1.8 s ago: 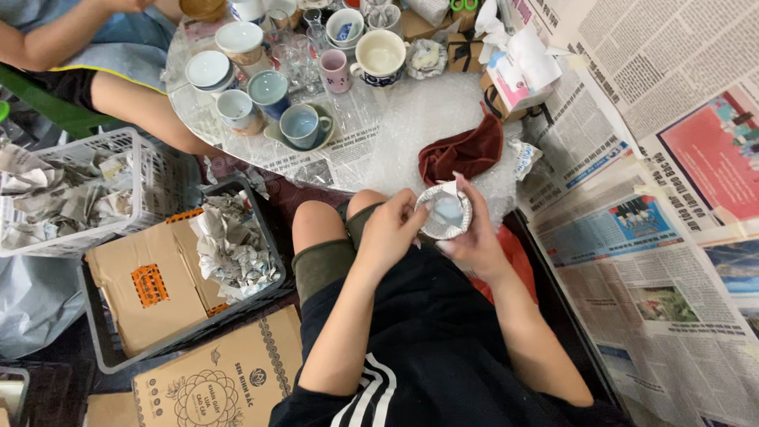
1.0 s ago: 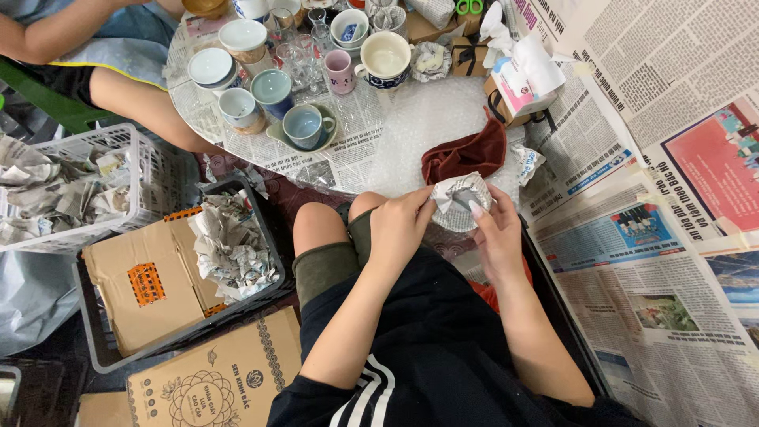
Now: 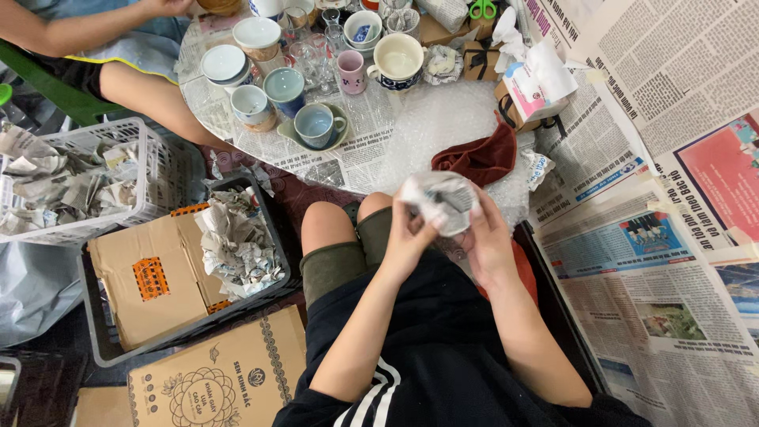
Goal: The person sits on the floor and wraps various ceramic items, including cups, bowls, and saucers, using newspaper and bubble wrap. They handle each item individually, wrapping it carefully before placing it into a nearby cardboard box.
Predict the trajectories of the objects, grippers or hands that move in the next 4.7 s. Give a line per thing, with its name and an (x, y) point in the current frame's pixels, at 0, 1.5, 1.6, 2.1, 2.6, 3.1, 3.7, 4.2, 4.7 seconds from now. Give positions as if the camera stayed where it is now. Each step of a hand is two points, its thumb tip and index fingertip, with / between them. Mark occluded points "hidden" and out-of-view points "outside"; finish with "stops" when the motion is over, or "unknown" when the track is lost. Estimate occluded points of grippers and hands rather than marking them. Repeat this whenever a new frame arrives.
crumpled newspaper sheet: (441, 203) (425, 206) (427, 208) (432, 190) (449, 207) (449, 219) (452, 226) (444, 232) (444, 229)
left hand: (434, 216)/(421, 186) (398, 199)/(423, 187) (398, 199)/(421, 184) (407, 188)/(413, 177) (437, 231)/(436, 180) (426, 197)/(438, 186) (440, 224)/(448, 191) (436, 224)/(436, 195) (421, 195)/(416, 205)
right hand: (475, 204)/(463, 185) (475, 209)/(455, 219) (480, 208)/(458, 213) (495, 188)/(458, 179) (442, 222)/(460, 177) (443, 220)/(491, 181) (447, 232)/(461, 190) (444, 231)/(449, 192) (442, 228)/(444, 193)

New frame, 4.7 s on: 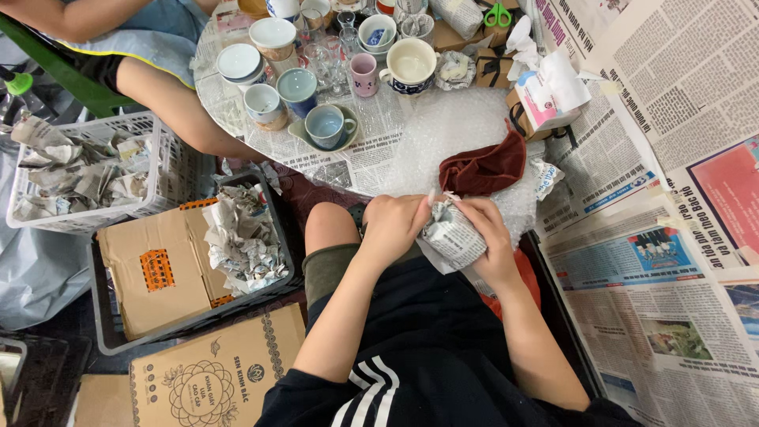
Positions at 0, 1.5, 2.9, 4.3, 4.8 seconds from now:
white cup with blue stripes: hidden (456, 216) (474, 157) (471, 126) (471, 126)
crumpled newspaper sheet: (452, 235) (426, 230) (356, 208) (387, 208) (373, 224)
left hand: (431, 200)/(425, 210) (391, 197)/(407, 202) (312, 194)/(332, 183) (370, 202)/(376, 193) (362, 217)/(361, 200)
right hand: (450, 235)/(453, 200) (458, 212)/(459, 190) (479, 161)/(489, 146) (421, 208)/(406, 195) (402, 232)/(387, 214)

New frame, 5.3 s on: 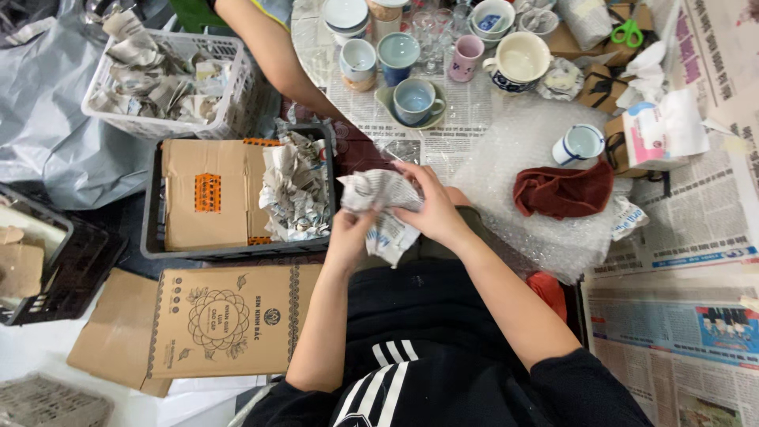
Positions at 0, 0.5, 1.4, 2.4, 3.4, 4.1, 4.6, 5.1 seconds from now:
white cup with blue stripes: (578, 145) (578, 145) (578, 145) (573, 163) (519, 203) (507, 194) (521, 200) (526, 209)
crumpled newspaper sheet: (381, 209) (301, 213) (304, 218) hidden hidden hidden hidden hidden
maroon cloth: (563, 191) (563, 191) (563, 191) (563, 191) (563, 191) (553, 211) (647, 156) (533, 195)
left hand: (380, 210)/(380, 202) (291, 213)/(251, 224) (348, 240)/(324, 219) (446, 187)/(455, 172) (489, 226)/(479, 179) (494, 214)/(474, 171) (502, 221)/(489, 174) (508, 232)/(503, 185)
right hand: (392, 211)/(397, 161) (329, 215)/(328, 175) (342, 231)/(341, 223) (555, 170)/(594, 156) (487, 220)/(506, 198) (613, 191)/(603, 194) (585, 191)/(579, 194) (524, 217)/(512, 203)

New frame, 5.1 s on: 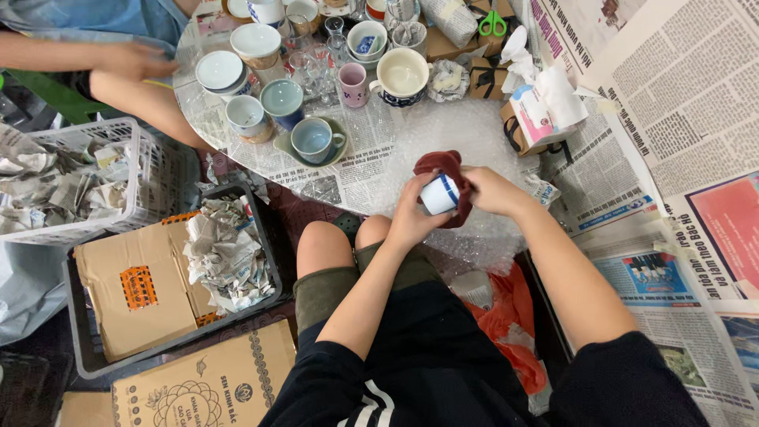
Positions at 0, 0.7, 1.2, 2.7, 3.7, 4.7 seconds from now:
white cup with blue stripes: (439, 195) (437, 188) (433, 178) (434, 194) (427, 174) (424, 188)
maroon cloth: (448, 178) (465, 171) (465, 154) (461, 170) (457, 185) (455, 193)
left hand: (452, 215)/(433, 173) (425, 169)/(436, 182) (421, 163)/(431, 169) (430, 194)/(433, 180) (426, 188)/(418, 165) (408, 178)/(408, 150)
right hand: (463, 196)/(449, 186) (438, 197)/(446, 201) (440, 184)/(439, 177) (448, 188)/(440, 192) (474, 206)/(443, 187) (452, 189)/(439, 178)

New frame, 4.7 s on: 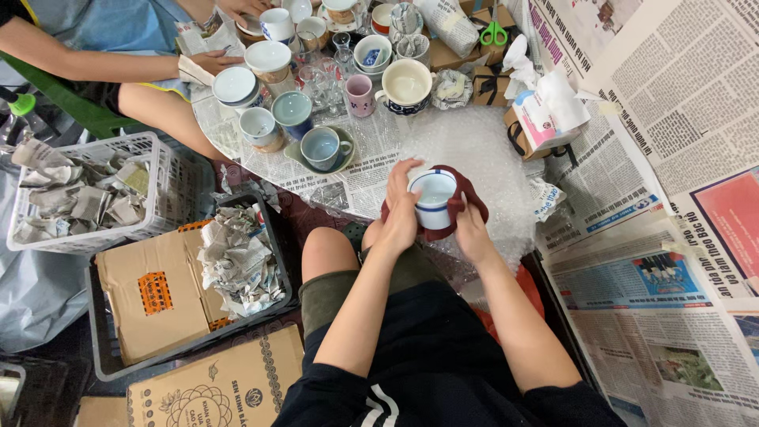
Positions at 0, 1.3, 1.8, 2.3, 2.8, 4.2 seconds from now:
white cup with blue stripes: (433, 198) (441, 200) (442, 208) (437, 209) (437, 211) (391, 153)
maroon cloth: (463, 202) (469, 211) (460, 227) (474, 217) (480, 189) (466, 207)
left hand: (416, 188)/(416, 161) (418, 183)/(423, 169) (424, 187)/(432, 164) (414, 184)/(419, 207) (434, 247)/(428, 235) (383, 192)/(373, 185)
right hand: (461, 199)/(448, 188) (457, 205)/(448, 199) (461, 220)/(446, 207) (473, 197)/(460, 196) (486, 206)/(463, 194) (412, 161)/(407, 165)

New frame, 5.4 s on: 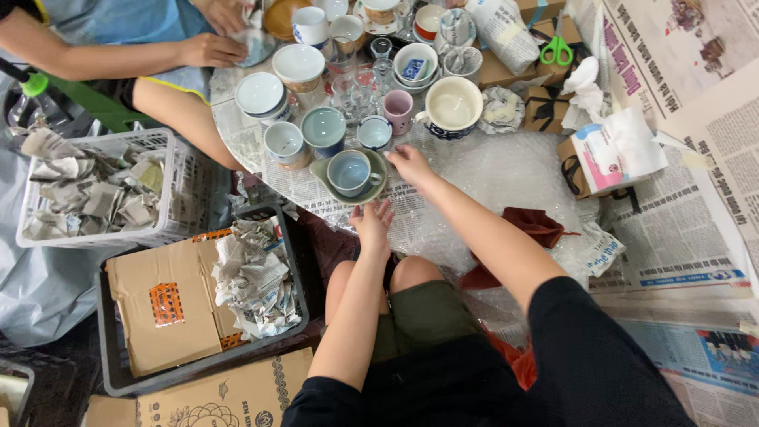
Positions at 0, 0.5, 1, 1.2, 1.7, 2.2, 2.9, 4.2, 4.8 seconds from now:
round taped newspaper bundle: (500, 110) (500, 110) (501, 109) (513, 109) (514, 213) (506, 245) (510, 250) (494, 246) (491, 238)
left hand: (368, 193)/(364, 192) (422, 195)/(426, 196) (424, 196)/(428, 196) (420, 189)/(424, 188) (454, 195)/(466, 185) (459, 200)/(478, 197) (467, 206)/(480, 194) (462, 206)/(468, 185) (443, 199)/(461, 190)
right hand: (375, 141)/(379, 136) (494, 123)/(484, 127) (485, 100)/(485, 111) (496, 106)/(508, 110) (505, 212)/(517, 208) (493, 235)/(508, 219) (498, 215)/(513, 199) (476, 192)/(490, 199) (502, 193)/(505, 197)

